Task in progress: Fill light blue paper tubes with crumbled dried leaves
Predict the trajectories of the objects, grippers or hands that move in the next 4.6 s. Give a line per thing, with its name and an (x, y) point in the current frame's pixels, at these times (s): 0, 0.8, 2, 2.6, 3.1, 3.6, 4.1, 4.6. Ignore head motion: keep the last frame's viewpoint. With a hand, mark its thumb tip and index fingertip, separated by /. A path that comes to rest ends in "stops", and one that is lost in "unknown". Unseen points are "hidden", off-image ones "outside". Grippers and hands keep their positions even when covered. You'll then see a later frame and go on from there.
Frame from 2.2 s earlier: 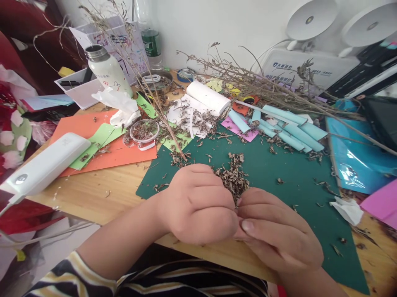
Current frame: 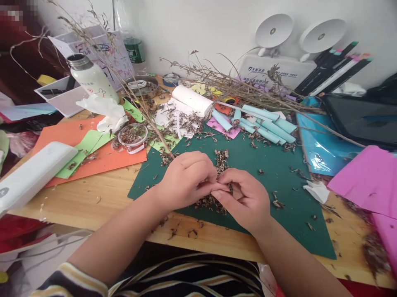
pile of crumbled dried leaves: (211, 201) (206, 190) stops
left hand: (229, 187)/(211, 185) (207, 154)/(187, 160) (207, 159)/(186, 160) (208, 167)/(192, 173) (197, 164)/(190, 172) (193, 158)/(184, 166) stops
right hand: (216, 190)/(220, 190) (212, 178)/(213, 174) (223, 172)/(217, 166) (222, 170)/(214, 170) (221, 177)/(222, 179) (218, 179)/(221, 183) (216, 177)/(213, 175) (216, 176)/(212, 171)

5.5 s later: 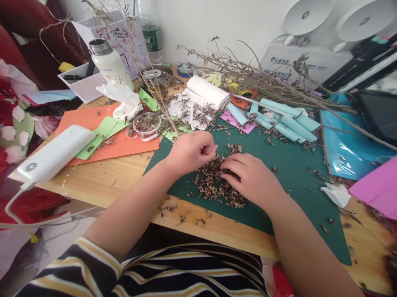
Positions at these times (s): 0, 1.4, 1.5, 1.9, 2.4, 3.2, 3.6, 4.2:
left hand: (211, 147)/(201, 153) (215, 149)/(200, 155) (216, 150)/(200, 155) (218, 166)/(208, 146) (201, 188)/(195, 149) (208, 190)/(210, 161) (215, 163)/(215, 154) (188, 205)/(196, 173)
right hand: (223, 173)/(221, 172) (225, 171)/(223, 169) (225, 170)/(223, 167) (242, 173)/(243, 154) (241, 194)/(246, 160) (230, 187)/(231, 158) (239, 148)/(229, 144) (265, 186)/(259, 165)

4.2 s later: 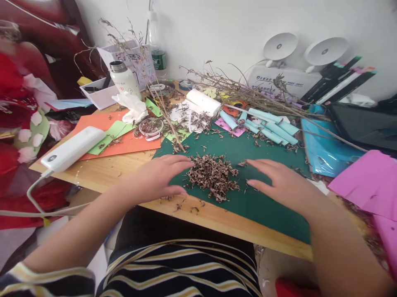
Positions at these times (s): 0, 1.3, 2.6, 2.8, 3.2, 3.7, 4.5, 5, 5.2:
left hand: (184, 191)/(192, 165) (169, 195)/(163, 165) (164, 182)/(163, 186) (163, 182)/(162, 186) (184, 170)/(192, 170) (167, 184)/(165, 187) (195, 202)/(192, 197) (199, 205)/(199, 207) (198, 205)/(196, 208)
right hand: (251, 178)/(247, 161) (255, 190)/(259, 171) unknown

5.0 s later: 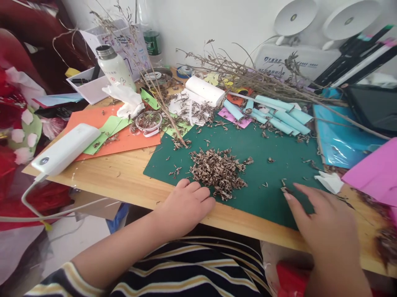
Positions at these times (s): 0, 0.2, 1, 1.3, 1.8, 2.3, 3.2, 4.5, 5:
left hand: (205, 204)/(205, 205) (204, 204)/(202, 207) (202, 207)/(201, 200) (200, 202)/(197, 205) (202, 174)/(203, 177) (183, 184)/(181, 157) (200, 166)/(198, 170) (214, 146)/(213, 146) (223, 156)/(215, 162)
right hand: (289, 195)/(291, 187) (285, 192)/(285, 188) (270, 169)/(273, 157) (271, 168)/(267, 166) (274, 165)/(273, 167) (230, 154)/(225, 143) (245, 152)/(241, 153) (246, 151)/(237, 144) (241, 164)/(231, 162)

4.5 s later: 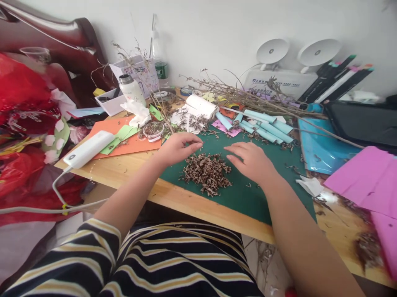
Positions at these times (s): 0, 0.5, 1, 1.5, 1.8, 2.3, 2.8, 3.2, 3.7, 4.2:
left hand: (200, 147)/(201, 148) (204, 154)/(204, 161) (208, 162)/(197, 168) (207, 161)/(197, 168) (207, 162)/(195, 169) (202, 152)/(201, 156) (165, 115)/(162, 119) (163, 116)/(156, 127) (180, 127)/(169, 135) (187, 134)/(176, 139)
right hand: (230, 153)/(225, 148) (224, 163)/(217, 162) (211, 170)/(211, 173) (210, 171)/(207, 171) (214, 167)/(210, 167) (224, 161)/(217, 159) (231, 137)/(230, 137) (189, 132)/(195, 137) (280, 123)/(285, 128) (258, 124)/(263, 119)

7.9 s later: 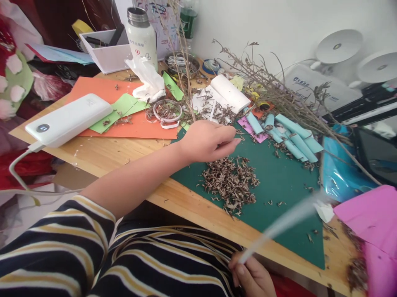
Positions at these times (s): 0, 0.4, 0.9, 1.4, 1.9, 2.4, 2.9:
pile of crumbled dried leaves: (230, 181) (230, 181) (230, 181) (234, 185) (239, 187) (244, 185) (245, 178)
long thin white strip: hidden (249, 210) (283, 214) (264, 211) (378, 233) (253, 220) (255, 214)
left hand: (236, 141)/(216, 146) (237, 144)/(215, 148) (237, 146)/(215, 149) (243, 177)/(240, 159) (236, 224)/(261, 193) (258, 205)/(272, 173) (213, 292)/(224, 274)

